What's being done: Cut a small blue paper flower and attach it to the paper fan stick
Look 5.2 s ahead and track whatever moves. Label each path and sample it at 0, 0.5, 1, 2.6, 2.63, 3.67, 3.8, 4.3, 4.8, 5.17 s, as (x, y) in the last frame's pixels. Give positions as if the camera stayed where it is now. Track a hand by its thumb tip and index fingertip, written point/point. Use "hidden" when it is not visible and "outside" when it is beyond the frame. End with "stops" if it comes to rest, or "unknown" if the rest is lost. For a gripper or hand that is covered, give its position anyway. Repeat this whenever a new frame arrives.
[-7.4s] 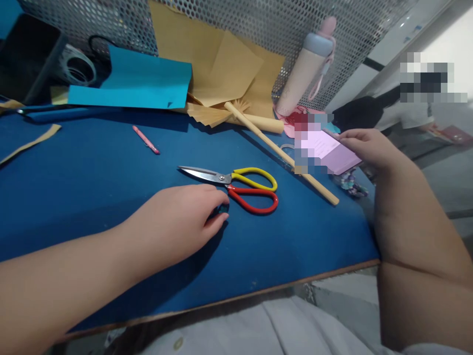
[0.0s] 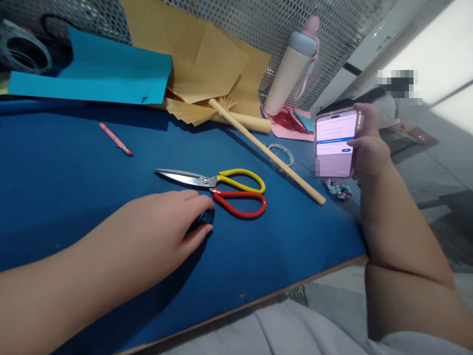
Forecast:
smartphone with lit pink screen: (336, 144) (337, 144) (329, 146) (324, 149) (324, 149) (312, 149) (306, 152) (313, 149) stops
right hand: (339, 143)/(356, 108) (335, 154)/(356, 108) (338, 143)/(352, 108) (339, 135)/(347, 106) (339, 134)/(346, 106) (319, 143)/(314, 136) (319, 143)/(315, 134) (323, 140)/(322, 131) unknown

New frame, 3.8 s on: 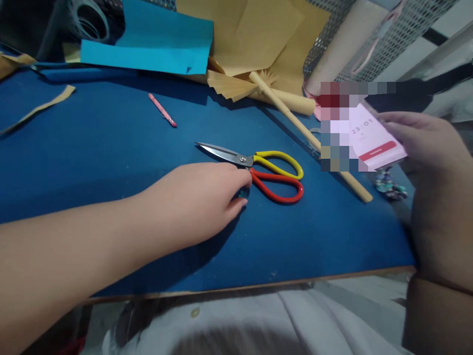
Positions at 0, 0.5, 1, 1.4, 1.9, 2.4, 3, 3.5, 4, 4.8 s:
scissors with red and yellow handles: (252, 166) (252, 166) (252, 166) (252, 166) (252, 166) (252, 166) (242, 151) (112, 135) stops
tan paper stick with pleated fans: (299, 126) (299, 126) (299, 126) (299, 126) (299, 126) (312, 115) (270, 133) (121, 121) (333, 194) (341, 246)
left hand: (242, 198)/(234, 199) (243, 198)/(235, 199) (233, 178)/(234, 184) (248, 197)/(243, 188) (246, 191)/(243, 195) (247, 184)/(243, 192) (251, 208)/(250, 215) (245, 217)/(247, 224) (257, 247)/(256, 256) (236, 175)/(234, 180)
right hand: (380, 128)/(376, 117) (385, 126)/(386, 114) unknown

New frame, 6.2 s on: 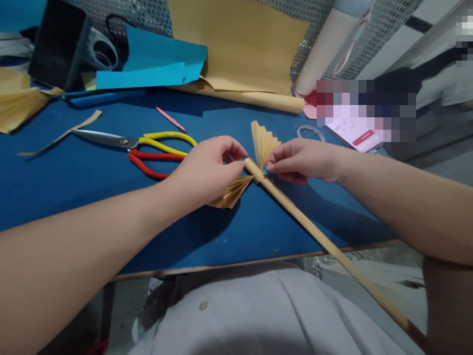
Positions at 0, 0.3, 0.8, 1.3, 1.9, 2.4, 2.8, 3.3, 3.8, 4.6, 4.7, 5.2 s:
tan paper stick with pleated fans: (310, 227) (309, 228) (309, 231) (311, 234) (311, 229) (316, 226) (319, 229) (322, 235) stops
thin white tape roll: (310, 135) (310, 135) (310, 135) (310, 135) (310, 135) (310, 135) (313, 136) (307, 107) (266, 142) (264, 141) (267, 137) (287, 148)
left hand: (246, 163)/(245, 160) (245, 164)/(245, 162) (250, 182)/(258, 181) (252, 187)/(260, 183) (249, 190)/(257, 183) (252, 190)/(262, 180) (256, 187)/(263, 178) (249, 158)/(250, 154) (259, 159)/(255, 147) (256, 153)/(251, 154) (255, 154)/(254, 144) (264, 180)/(265, 179)
right hand: (264, 172)/(277, 173) (262, 176)/(272, 178) (265, 174)/(274, 180) (266, 174)/(275, 179) (264, 171)/(274, 172) (269, 159)/(281, 162) (321, 132)/(322, 134) (304, 126)/(303, 126) (262, 169)/(267, 163) (264, 157)/(271, 152) (271, 158)/(277, 157) (283, 164)/(286, 165)

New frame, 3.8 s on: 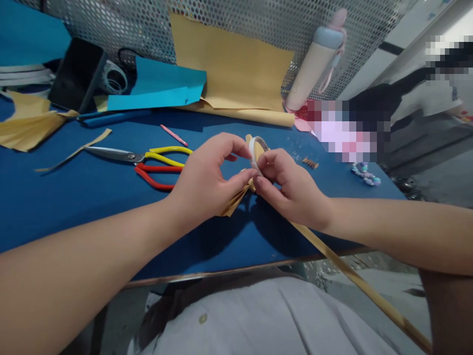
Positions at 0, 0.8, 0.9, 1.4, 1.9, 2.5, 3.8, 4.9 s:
small blue paper flower: (259, 185) (259, 185) (259, 185) (263, 184) (261, 171) (254, 163) stops
thin white tape roll: (259, 155) (257, 154) (260, 151) (279, 159) (269, 149) (262, 162) (260, 160) (259, 159)
left hand: (253, 169)/(249, 159) (251, 164)/(246, 165) (250, 165)/(249, 156) (260, 188)/(261, 187) (262, 170)/(257, 172) (254, 166)/(254, 162) (252, 170)/(257, 166) (247, 168)/(248, 172)
right hand: (257, 178)/(260, 173) (258, 168)/(264, 163) (264, 168)/(269, 167) (276, 173)/(279, 173) (270, 164)/(274, 163) (259, 172)/(263, 174) (258, 170)/(267, 173) (257, 171)/(258, 166)

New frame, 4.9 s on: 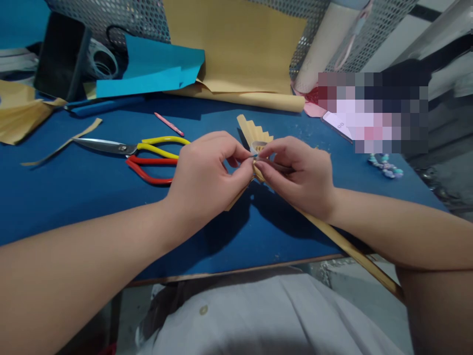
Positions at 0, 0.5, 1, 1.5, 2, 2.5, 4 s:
small blue paper flower: (255, 157) (257, 162) (256, 166) (244, 141) (249, 150) (251, 157) (255, 161)
thin white tape roll: (262, 149) (266, 154) (278, 154) (303, 134) (289, 125) hidden (286, 132)
left hand: (247, 160)/(249, 165) (249, 164)/(253, 166) (252, 171)/(253, 176) (243, 141)/(244, 146) (251, 152)/(249, 151) (252, 154)/(251, 159) (263, 169)/(258, 171)
right hand: (259, 164)/(260, 157) (261, 164)/(260, 166) (262, 171)/(261, 174) (277, 159)/(271, 162) (287, 135)/(288, 120) (285, 132)/(279, 131) (258, 159)/(267, 164)

